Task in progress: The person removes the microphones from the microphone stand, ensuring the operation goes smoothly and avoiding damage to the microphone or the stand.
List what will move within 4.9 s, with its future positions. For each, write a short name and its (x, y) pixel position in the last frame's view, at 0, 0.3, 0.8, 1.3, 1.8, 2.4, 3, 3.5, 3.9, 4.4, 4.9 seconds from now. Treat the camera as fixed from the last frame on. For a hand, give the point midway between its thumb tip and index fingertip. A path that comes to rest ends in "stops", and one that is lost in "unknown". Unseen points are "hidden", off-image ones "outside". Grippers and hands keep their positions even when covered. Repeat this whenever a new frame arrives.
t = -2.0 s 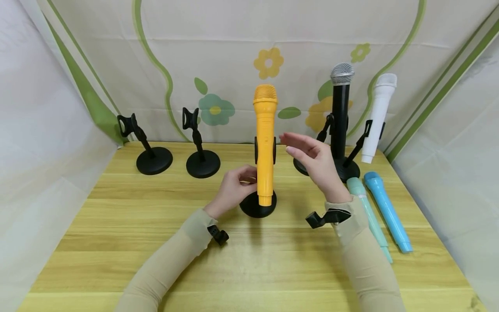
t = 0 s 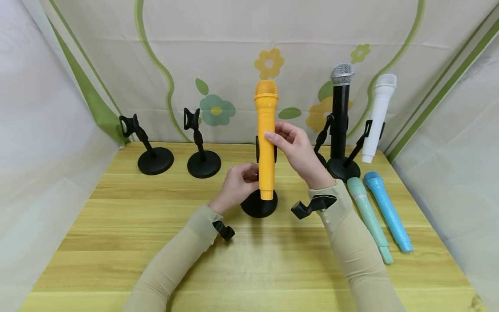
yellow microphone: (267, 140) (267, 137) (267, 130) (266, 123) (267, 118) (267, 110) (266, 109) (266, 108) (266, 108) (266, 106) (268, 101)
right hand: (265, 130) (266, 127) (265, 119) (266, 113) (266, 107) (266, 99) (266, 101) (267, 118) (267, 119) (267, 116) (269, 110)

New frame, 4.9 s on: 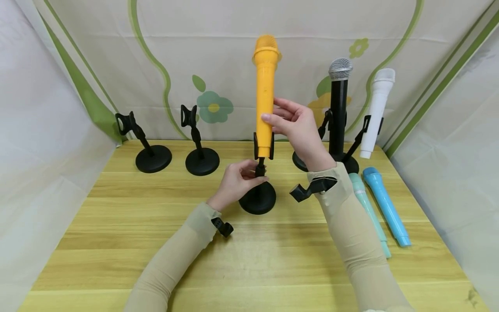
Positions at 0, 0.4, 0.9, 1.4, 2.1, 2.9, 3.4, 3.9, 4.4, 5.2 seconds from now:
yellow microphone: (265, 97) (265, 93) (267, 90) (292, 66) (298, 88) (296, 123) (293, 144) (295, 160) (302, 167) (319, 182)
right hand: (267, 106) (267, 102) (269, 99) (289, 79) (296, 101) (297, 134) (295, 154) (298, 167) (305, 173) (324, 188)

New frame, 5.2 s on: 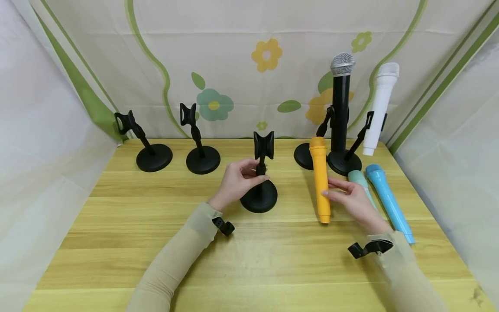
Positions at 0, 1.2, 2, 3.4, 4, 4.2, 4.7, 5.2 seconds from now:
yellow microphone: (321, 180) (344, 208) (347, 209) (344, 210) (347, 210) (352, 211) stops
right hand: (326, 186) (350, 209) (352, 210) (354, 204) (352, 209) (358, 210) (361, 210) (360, 197)

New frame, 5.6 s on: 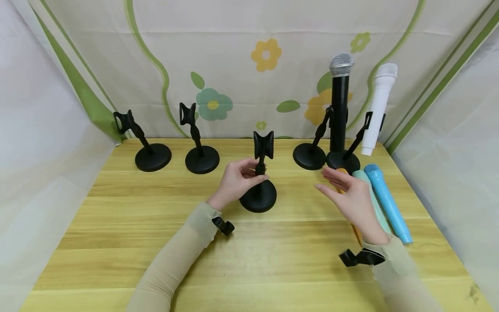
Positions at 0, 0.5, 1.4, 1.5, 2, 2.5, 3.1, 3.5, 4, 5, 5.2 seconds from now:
right hand: (322, 177) (287, 161) (266, 149) (265, 149) (263, 151) (263, 152) (263, 152) (263, 153) stops

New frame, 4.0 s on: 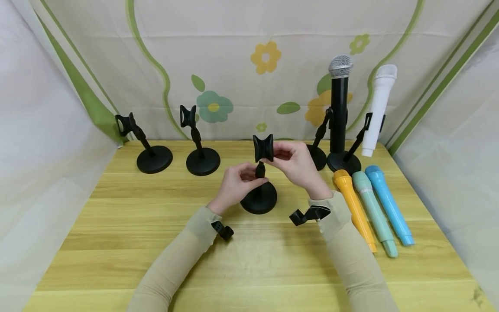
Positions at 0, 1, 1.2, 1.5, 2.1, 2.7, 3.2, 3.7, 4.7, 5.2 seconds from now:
right hand: (264, 156) (263, 157) (263, 158) (263, 159) (263, 162) (262, 163) (262, 163) (262, 163) (282, 160) (301, 156)

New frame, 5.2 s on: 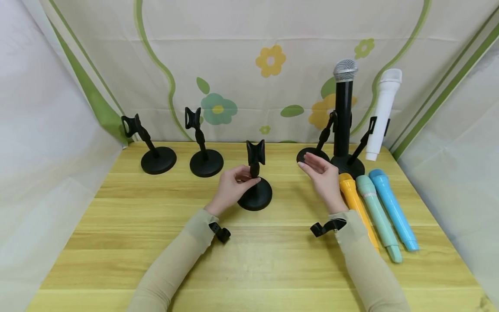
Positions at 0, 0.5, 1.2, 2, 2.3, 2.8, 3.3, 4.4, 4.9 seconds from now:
black microphone stand: (255, 174) (248, 160) (240, 146) (239, 141) stops
black microphone with silver head: (343, 108) (343, 108) (343, 108) (343, 108) (343, 108) (343, 108) (337, 114) (280, 149) (280, 149)
black microphone stand: (322, 140) (322, 140) (322, 140) (322, 140) (323, 139) (323, 139) (318, 144) (270, 179) (270, 180)
left hand: (258, 177) (252, 163) (242, 148) (241, 144) (239, 142) (229, 144) (239, 156) (261, 182) (267, 182)
right hand: (304, 158) (324, 150) (328, 139) (324, 137) (321, 138) (322, 137) (320, 149) (273, 176) (286, 170)

